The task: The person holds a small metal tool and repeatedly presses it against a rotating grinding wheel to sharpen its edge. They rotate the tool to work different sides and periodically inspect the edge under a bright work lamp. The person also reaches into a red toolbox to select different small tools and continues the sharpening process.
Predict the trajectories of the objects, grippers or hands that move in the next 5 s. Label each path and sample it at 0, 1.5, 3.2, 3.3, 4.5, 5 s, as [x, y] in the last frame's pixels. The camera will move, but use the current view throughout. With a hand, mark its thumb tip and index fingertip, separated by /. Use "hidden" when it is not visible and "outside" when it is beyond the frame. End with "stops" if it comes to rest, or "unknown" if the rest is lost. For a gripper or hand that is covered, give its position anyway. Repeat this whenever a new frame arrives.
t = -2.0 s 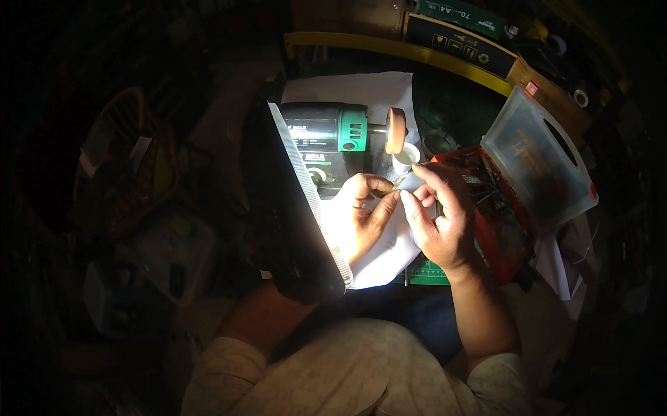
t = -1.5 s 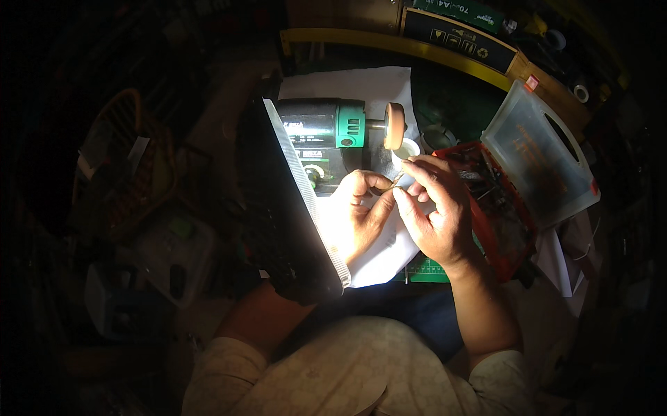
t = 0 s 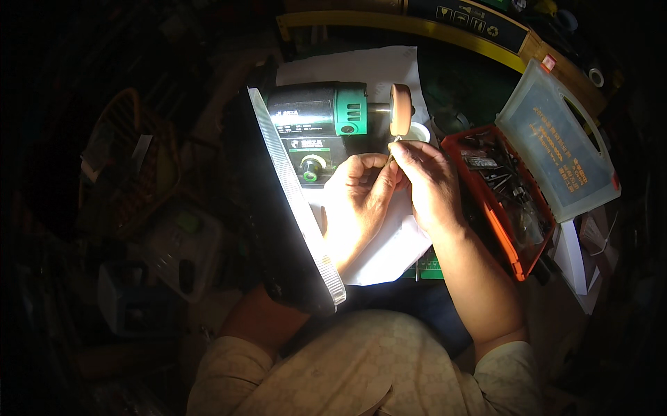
short metal drill bit: [395, 146] [395, 146] [394, 145] [394, 145] [401, 160] [401, 160]
right hand: [399, 145]/[388, 146] [396, 146]/[387, 146] [395, 146]/[386, 145] [395, 146]/[386, 145] [407, 171]/[412, 144] [409, 171]/[412, 145]

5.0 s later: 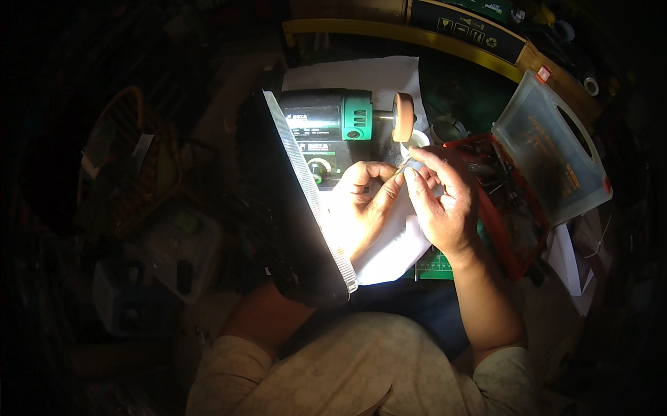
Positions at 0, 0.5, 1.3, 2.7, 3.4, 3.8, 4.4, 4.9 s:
short metal drill bit: [402, 165] [406, 167] [406, 170] [406, 175] [406, 184] [403, 187] [392, 192] [392, 191]
left hand: [395, 180]/[392, 176] [398, 183]/[393, 177] [398, 185]/[397, 175] [399, 190]/[392, 185] [399, 190]/[393, 184] [396, 191]/[394, 184] [389, 195]/[389, 187] [385, 196]/[380, 191]
right hand: [409, 176]/[413, 151] [405, 177]/[408, 165] [407, 181]/[411, 163] [412, 186]/[416, 165] [408, 193]/[414, 183] [408, 200]/[411, 179] [405, 203]/[410, 178] [402, 207]/[414, 177]

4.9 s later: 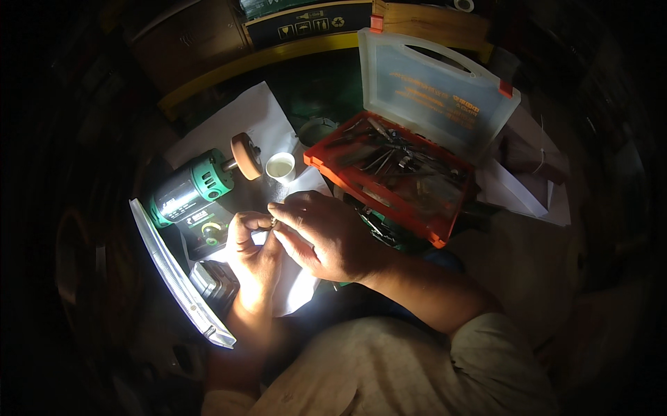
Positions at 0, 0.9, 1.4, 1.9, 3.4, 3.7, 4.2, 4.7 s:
short metal drill bit: [274, 223] [277, 232] [280, 235] [285, 236] hidden hidden hidden hidden
left hand: [280, 227]/[270, 225] [285, 233]/[280, 217] [288, 240]/[279, 226] [293, 246]/[281, 229] [334, 257]/[349, 242] [333, 260]/[349, 246] [329, 264]/[346, 251] [326, 264]/[343, 251]
right hand: [284, 234]/[273, 205] [455, 160]/[455, 157] [442, 173]/[437, 166] [426, 158]/[427, 160] [443, 166]/[443, 161] [445, 170]/[445, 168] [445, 173]/[441, 167] [447, 169]/[447, 166]

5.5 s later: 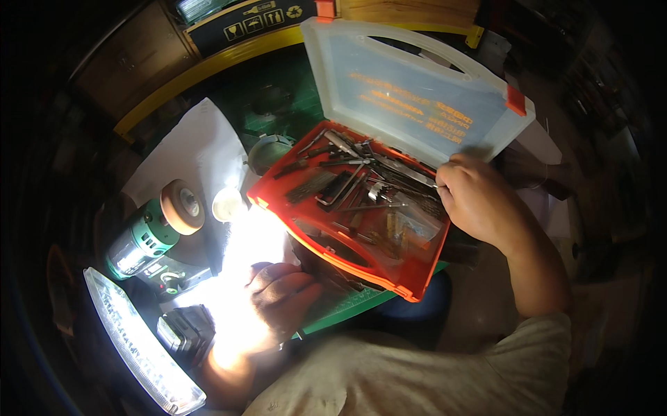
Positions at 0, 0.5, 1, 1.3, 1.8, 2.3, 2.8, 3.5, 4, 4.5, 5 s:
thin gold drill bit: hidden hidden hidden hidden hidden hidden hidden [314, 205] [259, 249] [236, 267] [237, 262]
shiny round-headed cutter bit: [377, 191] [398, 186] [432, 187] [432, 188] [433, 189] [434, 190] [434, 190] hidden hidden hidden hidden
left hand: [297, 303]/[312, 291] [298, 305]/[315, 290] [305, 310]/[322, 292] [304, 310]/[319, 291] [305, 307]/[319, 288] [307, 307]/[319, 289] [306, 305]/[319, 290] [298, 286]/[291, 270] [272, 278]/[268, 267] [248, 288]/[248, 275] [247, 285]/[243, 271]
right hand: [445, 192]/[446, 187] [402, 195]/[398, 180] [434, 186]/[428, 176] [376, 181]/[351, 159] [373, 159]/[362, 144] [375, 164]/[362, 148] [371, 154]/[365, 144] [316, 209]/[299, 182] [261, 262]/[247, 234] [246, 280]/[223, 252] [243, 275]/[212, 234]

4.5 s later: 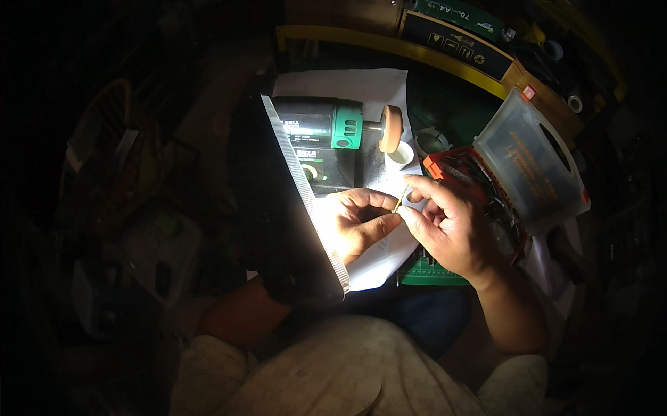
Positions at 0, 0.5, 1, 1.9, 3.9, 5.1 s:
thin gold drill bit: [401, 199] [395, 196] [394, 198] [393, 197] [384, 169] [384, 166]
left hand: [396, 220]/[399, 211] [392, 218]/[392, 206] [393, 219]/[389, 209] [392, 213]/[388, 206] [379, 193]/[377, 181] [377, 189]/[376, 178]
right hand: [407, 212]/[408, 181] [409, 207]/[414, 164] [413, 215]/[415, 163] [412, 217]/[416, 165] [385, 167]/[379, 170] [387, 164]/[377, 162]

